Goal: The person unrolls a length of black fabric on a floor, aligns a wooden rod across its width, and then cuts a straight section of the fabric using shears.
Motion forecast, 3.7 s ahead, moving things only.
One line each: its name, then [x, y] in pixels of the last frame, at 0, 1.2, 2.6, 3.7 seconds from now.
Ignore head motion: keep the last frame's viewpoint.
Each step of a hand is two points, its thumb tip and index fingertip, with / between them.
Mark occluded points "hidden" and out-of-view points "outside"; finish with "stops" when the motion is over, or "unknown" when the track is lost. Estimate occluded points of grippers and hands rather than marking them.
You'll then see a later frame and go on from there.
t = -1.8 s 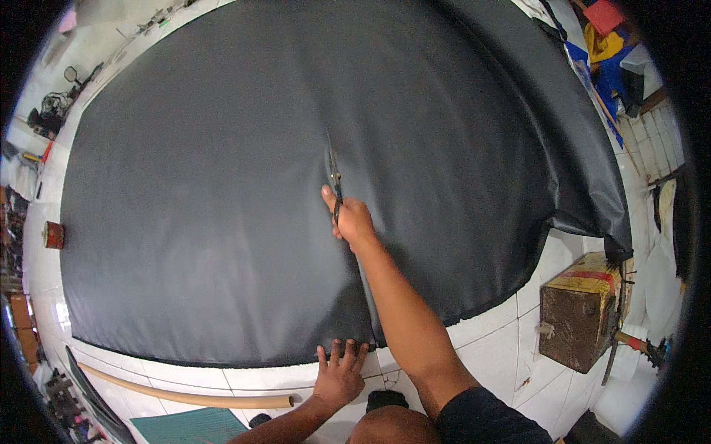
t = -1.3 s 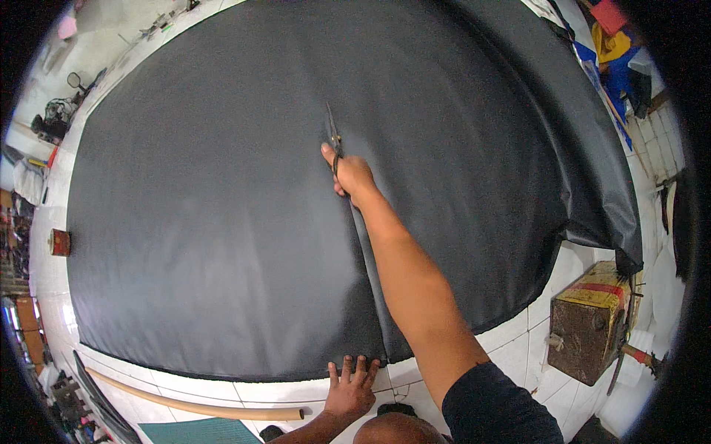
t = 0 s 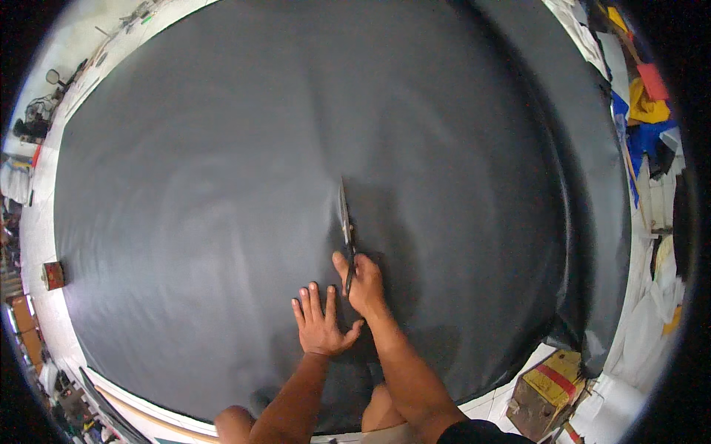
metal shears with black handles: [349, 231] outside outside outside
left hand: [359, 321]/[328, 288] [298, 133]/[283, 117] [305, 122]/[283, 102] [306, 130]/[283, 110]
right hand: [335, 258]/[348, 274] [314, 111]/[327, 136] [296, 24]/[306, 41] [307, 26]/[312, 39]

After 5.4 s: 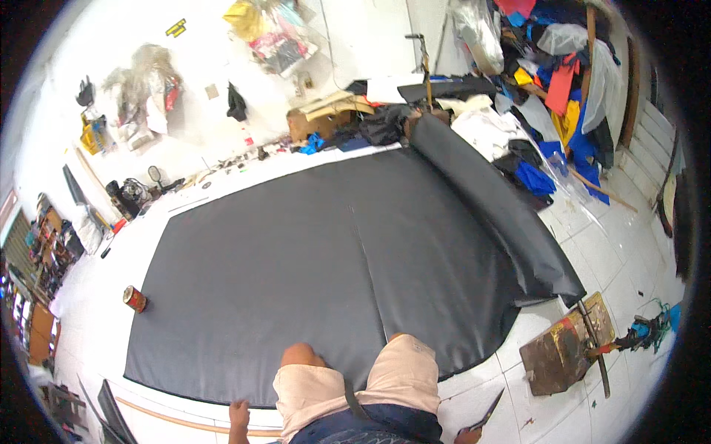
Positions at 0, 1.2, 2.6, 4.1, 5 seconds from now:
metal shears with black handles: [484, 418] [462, 419] stops
large black fabric sheet: [417, 250] [408, 228] [378, 116] [163, 189] [115, 192]
left hand: [242, 401]/[240, 402] outside/[283, 434] [259, 256]/[263, 253] [64, 339]/[67, 344] [80, 258]/[82, 263]
right hand: [465, 423]/[479, 416] [497, 301]/[495, 312] [362, 204]/[384, 202] [134, 243]/[141, 245] [86, 261]/[89, 264]

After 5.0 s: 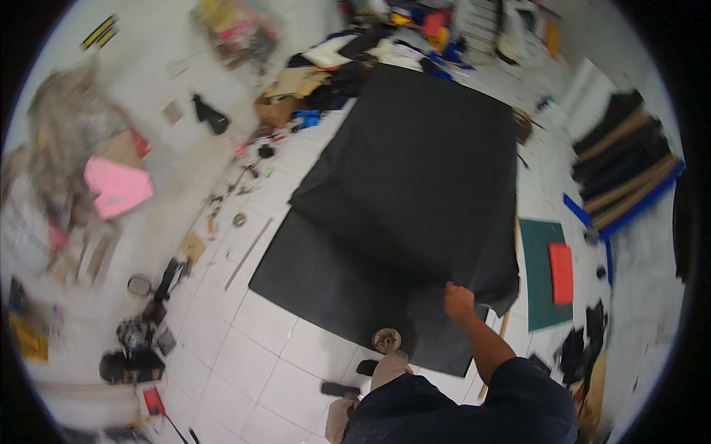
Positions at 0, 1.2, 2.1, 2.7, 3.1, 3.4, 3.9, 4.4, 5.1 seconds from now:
large black fabric sheet: [422, 178] [414, 263] [416, 261] [394, 271] [398, 283] [407, 284] [416, 289] [424, 294] [423, 298]
rusty red tin can: [387, 341] [387, 341] [387, 341] [385, 340] [371, 359] [364, 369] stops
left hand: [297, 441]/[299, 442] [311, 348]/[309, 339] [352, 301]/[356, 296] [339, 313]/[345, 310] [327, 319]/[338, 314] [323, 317]/[333, 308] [300, 304]/[295, 298] [297, 303]/[294, 304] [297, 313]/[296, 312]
right hand: [448, 291]/[449, 289] [439, 379]/[441, 370] [447, 360]/[451, 353] [382, 342]/[390, 338] [368, 361]/[375, 359] [359, 373]/[367, 365] [461, 357]/[461, 367] [471, 365]/[471, 370] [465, 374]/[465, 377]

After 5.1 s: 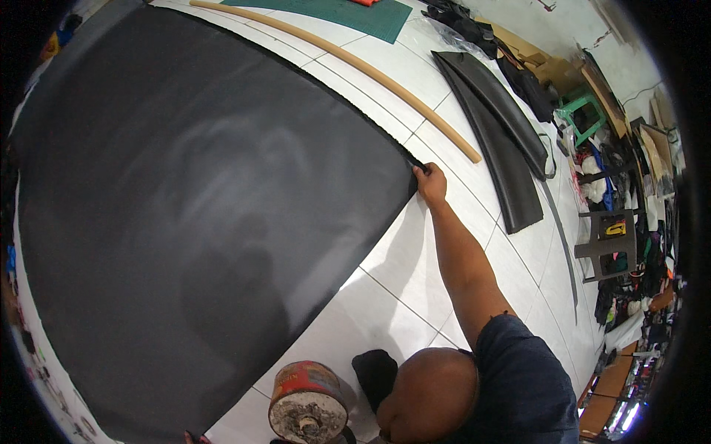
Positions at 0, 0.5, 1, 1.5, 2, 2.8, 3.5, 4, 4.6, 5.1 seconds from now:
large black fabric sheet: [194, 194] [194, 197] [196, 194] [195, 231] [182, 241] [133, 270] [158, 270] [174, 228] [185, 197] [182, 197]
left hand: [188, 434]/[190, 430] [182, 433]/[187, 429] [186, 434]/[190, 429] [188, 432]/[192, 432] [190, 427]/[195, 427] outside [220, 423]/[202, 416] [218, 418]/[206, 409] [214, 422]/[200, 408] [214, 422]/[202, 411]
right hand: [413, 167]/[419, 170] [418, 168]/[421, 166] [419, 171]/[422, 171] [409, 174]/[418, 165] [319, 315]/[307, 310] [334, 297]/[319, 291] [324, 307]/[315, 298] [312, 316]/[304, 309] [386, 180]/[394, 166] [392, 173]/[404, 158]

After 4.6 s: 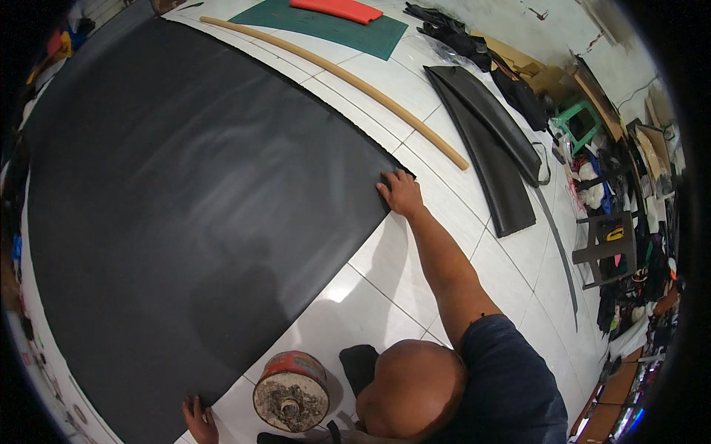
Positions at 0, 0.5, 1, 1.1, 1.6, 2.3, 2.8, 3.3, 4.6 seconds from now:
large black fabric sheet: [194, 200] [193, 198] [188, 241] [119, 154] stops
rusty red tin can: [291, 391] [291, 391] [291, 391] [291, 391] [288, 396] [230, 331] stops
left hand: [206, 411]/[194, 396] [206, 412]/[195, 400] [208, 409]/[197, 397] [209, 410]/[197, 398] [213, 406]/[198, 389] [222, 407]/[199, 383] [249, 416]/[237, 396] unknown
right hand: [379, 185]/[387, 173] [385, 179]/[397, 166] [368, 182]/[381, 166] [321, 232]/[326, 212] [299, 406]/[296, 393] [230, 342]/[235, 326] [306, 418]/[298, 378] [580, 339]/[556, 340] outside

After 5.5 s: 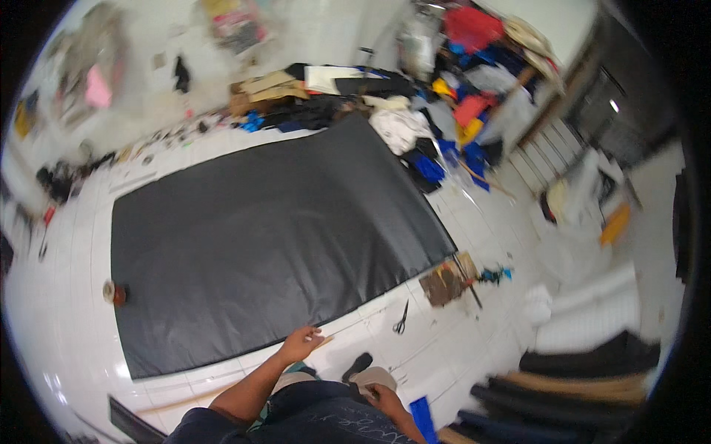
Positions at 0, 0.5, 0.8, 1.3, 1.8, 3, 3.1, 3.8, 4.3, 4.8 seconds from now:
large black fabric sheet: [278, 239] [278, 239] [278, 239] [278, 239] [319, 271] [259, 253] stops
long wooden rod: [206, 395] [206, 395] [206, 395] [206, 395] [206, 395] [259, 337] [265, 327] [253, 320] [243, 318] [259, 336]
left hand: [323, 340]/[319, 333] [364, 406]/[357, 408] [365, 361]/[359, 359] [267, 351]/[258, 349] [266, 345]/[250, 346] [259, 332]/[251, 338] [265, 321]/[257, 328] [267, 334]/[253, 338] [267, 334]/[254, 338] [262, 344]/[251, 346]
right hand: [365, 396]/[370, 387] [426, 367]/[428, 369] [430, 384]/[431, 387] [366, 308]/[363, 303] [366, 310]/[365, 307] [349, 314]/[349, 311] [351, 315]/[349, 310] [332, 310]/[326, 299] [318, 318]/[312, 308] [323, 317]/[315, 309]

